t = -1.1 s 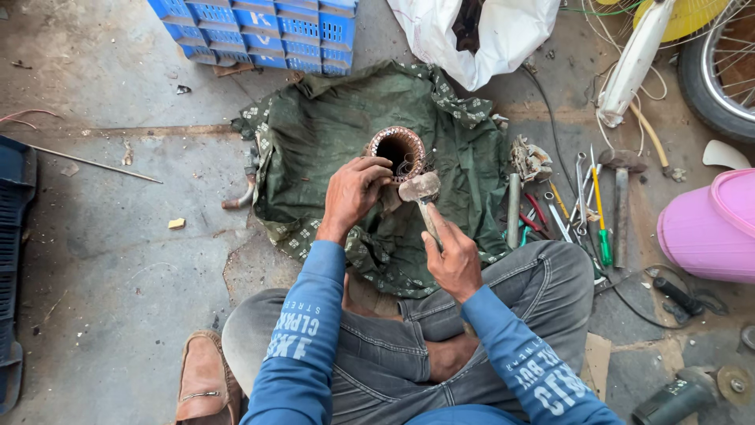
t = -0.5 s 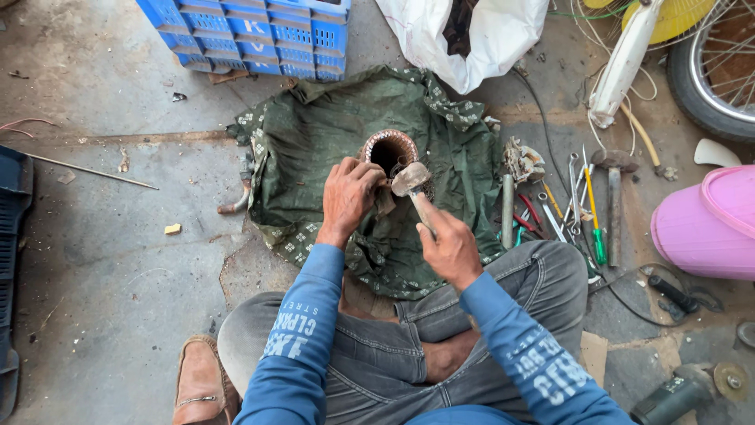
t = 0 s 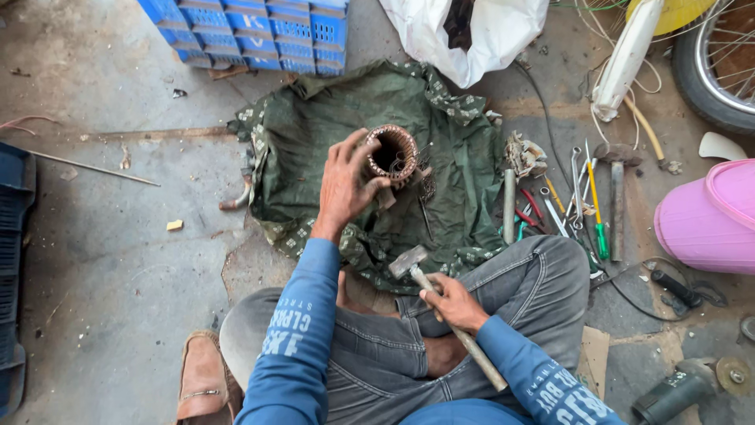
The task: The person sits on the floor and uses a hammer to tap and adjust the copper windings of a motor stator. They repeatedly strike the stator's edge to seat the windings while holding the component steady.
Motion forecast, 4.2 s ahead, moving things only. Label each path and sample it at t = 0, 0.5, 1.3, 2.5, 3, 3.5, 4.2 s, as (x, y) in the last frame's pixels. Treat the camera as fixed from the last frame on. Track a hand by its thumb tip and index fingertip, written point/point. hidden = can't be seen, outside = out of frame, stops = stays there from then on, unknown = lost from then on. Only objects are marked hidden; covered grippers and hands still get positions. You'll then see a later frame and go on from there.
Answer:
small sledge hammer with metal pipe handle: (441, 305) (437, 326) (442, 335) stops
hammer with pale grey-green handle: (510, 209) (510, 209) (510, 209) (510, 209) (512, 225) (522, 226) (517, 223)
left hand: (389, 185)/(375, 143) (394, 193)/(365, 136) (385, 196)/(357, 140) (402, 341)/(401, 319) (335, 334)/(325, 311) (407, 314)/(403, 283) (430, 234)/(423, 214)
right hand: (421, 295)/(418, 282) (422, 309)/(427, 300) (550, 239)/(544, 230) (507, 278)/(507, 261) (527, 285)/(529, 258) (525, 293)/(531, 266) (490, 250)/(493, 230)

